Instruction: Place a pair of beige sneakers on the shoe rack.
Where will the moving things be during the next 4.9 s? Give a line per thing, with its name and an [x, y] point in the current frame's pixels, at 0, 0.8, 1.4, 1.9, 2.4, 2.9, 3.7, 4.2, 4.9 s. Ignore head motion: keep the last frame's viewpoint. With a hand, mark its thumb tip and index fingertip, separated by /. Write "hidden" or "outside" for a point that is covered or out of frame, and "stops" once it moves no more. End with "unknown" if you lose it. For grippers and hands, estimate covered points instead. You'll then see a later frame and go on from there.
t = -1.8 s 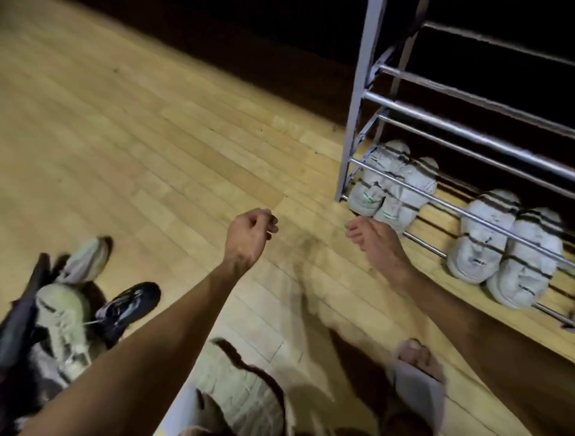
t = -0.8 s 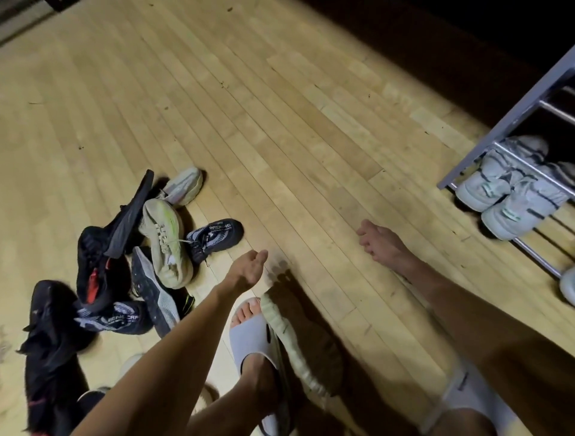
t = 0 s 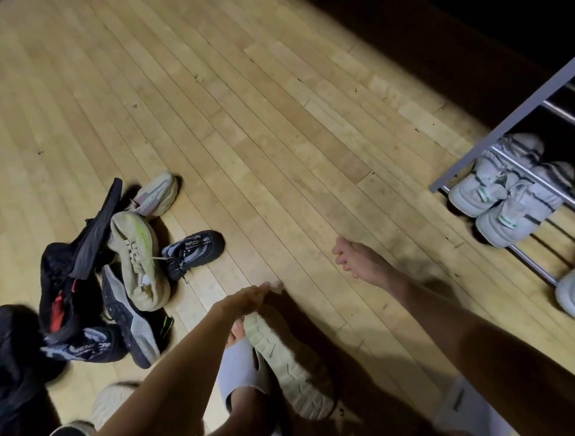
beige sneaker with pink and grey panels: [289, 361] [319, 327] [375, 218] [534, 192] outside outside outside outside outside
left hand: [269, 283]/[265, 295] [330, 263]/[310, 283] [379, 150]/[363, 168] outside [558, 171]/[548, 220] [552, 135]/[562, 176] outside outside outside
right hand: [337, 238]/[330, 252] [353, 215]/[340, 232] [443, 191]/[415, 211] [532, 170]/[497, 189] outside outside outside outside outside

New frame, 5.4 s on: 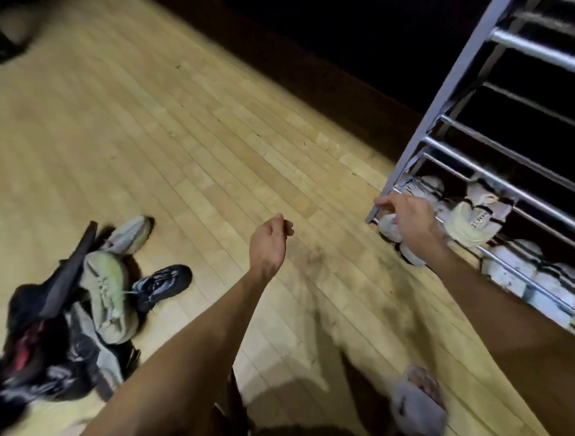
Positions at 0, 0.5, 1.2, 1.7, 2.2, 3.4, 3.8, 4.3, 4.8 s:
beige sneaker with lime green stripe: [110, 296] [110, 296] [110, 296] [104, 288] [105, 289] [285, 167] [353, 193] [404, 209] [414, 218]
left hand: [277, 214]/[295, 230] [181, 238]/[201, 250] [125, 300]/[129, 302] [126, 317]/[113, 317] [110, 319]/[112, 326] [250, 205]/[255, 197] [318, 218]/[327, 213] [366, 234]/[375, 226] [375, 239]/[384, 236]
right hand: [390, 198]/[373, 202] [252, 214]/[252, 228] [209, 241]/[218, 255] [204, 248]/[213, 263] [208, 243]/[214, 258] [288, 185]/[285, 180] [351, 215]/[347, 207] [406, 224]/[398, 214] [436, 217]/[414, 215]

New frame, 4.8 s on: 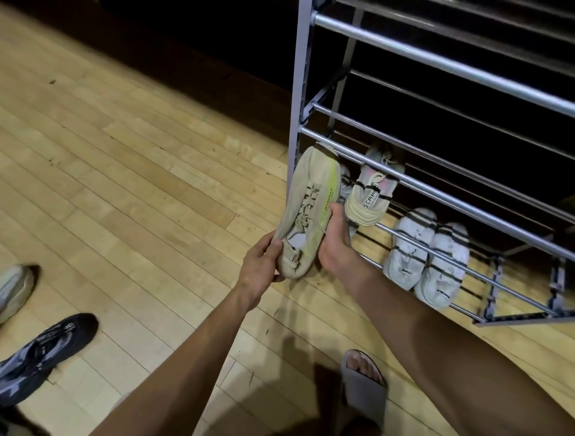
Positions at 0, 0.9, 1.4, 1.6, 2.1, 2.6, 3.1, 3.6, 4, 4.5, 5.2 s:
beige sneaker with lime green stripe: [308, 209] [374, 248] [475, 246] [498, 250] [533, 250] [523, 250] [540, 240] [524, 265] [524, 265] hidden hidden
left hand: [277, 239]/[288, 233] [346, 252]/[358, 244] [441, 251]/[458, 247] [474, 247]/[478, 246] [511, 243]/[505, 255] [507, 245]/[514, 261] [447, 225]/[467, 238] [300, 194]/[321, 218] outside/[46, 254] unknown
right hand: [330, 204]/[314, 206] [400, 240]/[366, 234] [494, 251]/[486, 242] [515, 255]/[510, 253] [552, 244]/[539, 253] [529, 249]/[512, 253] [514, 252]/[502, 267] [411, 228]/[387, 235] [197, 214]/[181, 235] unknown

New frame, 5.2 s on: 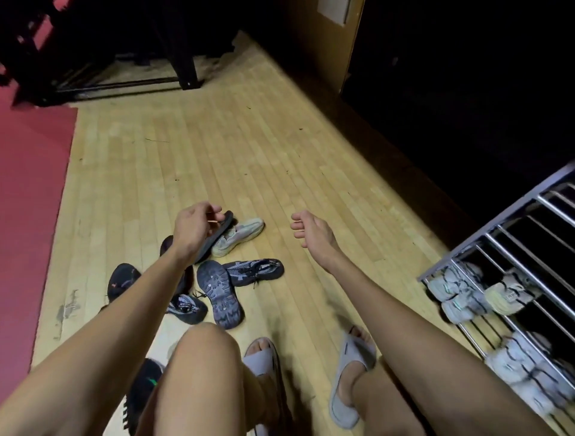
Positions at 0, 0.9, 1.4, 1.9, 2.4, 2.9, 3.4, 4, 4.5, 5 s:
beige sneaker with pink and grey panels: [237, 236] [237, 236] [245, 231] [243, 233] [249, 237] [290, 214] [375, 182] [441, 238] [462, 258] [476, 286]
left hand: [204, 206]/[220, 209] [231, 224]/[243, 232] [230, 243]/[230, 244] [237, 241]/[233, 247] [238, 246]/[235, 251] [269, 207]/[269, 216] [352, 209]/[349, 221] [397, 235]/[401, 238] [430, 252]/[428, 263] [443, 280]/[445, 290]
right hand: [301, 212]/[289, 218] [278, 222]/[273, 233] [274, 230]/[269, 240] [292, 238]/[288, 246] [287, 232]/[281, 240] [300, 223]/[299, 232] [375, 195]/[380, 194] [450, 245]/[448, 239] [470, 257]/[464, 255] [476, 286]/[473, 286]

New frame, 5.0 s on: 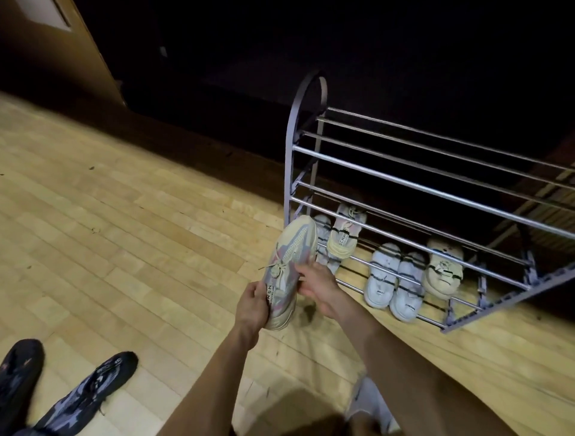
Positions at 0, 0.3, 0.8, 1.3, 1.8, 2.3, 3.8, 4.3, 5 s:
beige sneaker with pink and grey panels: [289, 270] [299, 251] [311, 219] [318, 216] [320, 214] [319, 214] [308, 226] stops
left hand: [264, 280]/[272, 289] [275, 259]/[281, 265] [297, 233]/[302, 229] [300, 226]/[301, 218] [301, 219]/[305, 215] [300, 215]/[307, 224] outside outside outside
right hand: [292, 266]/[292, 266] [304, 241]/[309, 242] [320, 217]/[317, 221] [323, 225]/[321, 227] [319, 215]/[325, 216] [326, 223]/[320, 224] outside outside outside

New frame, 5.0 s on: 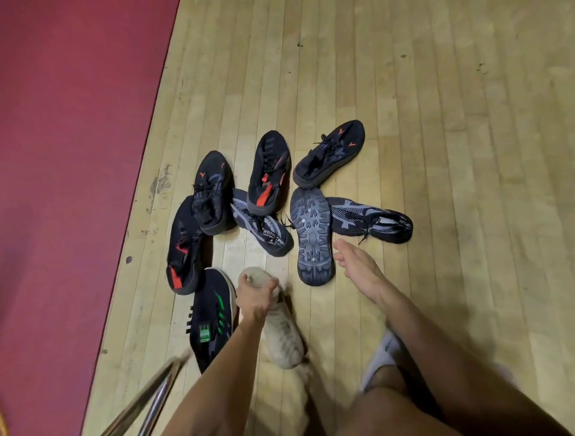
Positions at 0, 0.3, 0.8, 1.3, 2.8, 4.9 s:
beige sneaker with lime green stripe: [274, 319] [276, 317] [301, 285] [314, 265] hidden hidden
left hand: [279, 278]/[248, 277] [282, 286]/[265, 297] [287, 262]/[282, 256] [293, 240]/[311, 240] unknown
right hand: [338, 238]/[329, 243] [338, 243]/[328, 251] [329, 239]/[321, 245] [336, 230]/[315, 243] unknown

